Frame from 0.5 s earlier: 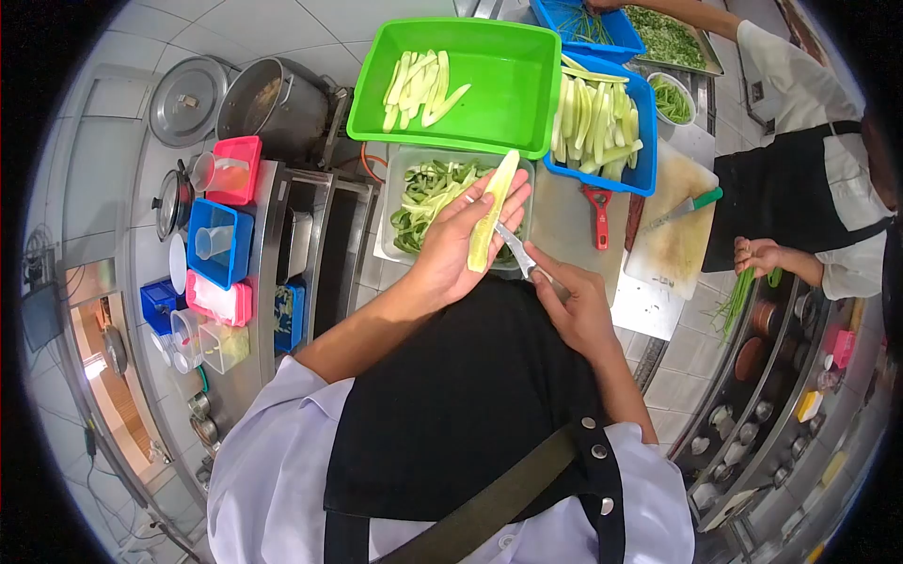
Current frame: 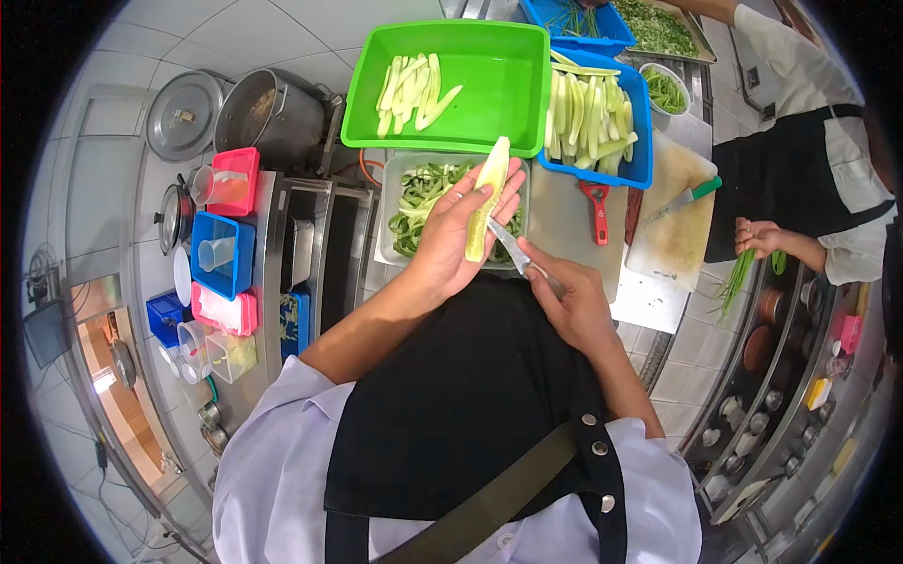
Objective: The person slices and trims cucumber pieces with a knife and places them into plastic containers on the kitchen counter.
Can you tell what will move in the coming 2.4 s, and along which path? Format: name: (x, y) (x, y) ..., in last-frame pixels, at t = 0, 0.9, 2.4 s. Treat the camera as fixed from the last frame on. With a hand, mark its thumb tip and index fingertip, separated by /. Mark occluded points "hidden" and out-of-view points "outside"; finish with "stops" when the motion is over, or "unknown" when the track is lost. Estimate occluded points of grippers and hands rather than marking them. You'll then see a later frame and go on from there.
peeled cucumber piece: (487, 199) (470, 181) (508, 221)
small silver knife: (519, 255) (509, 273) (511, 342)
left hand: (489, 186)/(502, 159) (471, 170)/(488, 141) (517, 211)/(535, 202)
right hand: (531, 274)/(524, 241) (527, 293)/(516, 261) (515, 366)/(515, 336)

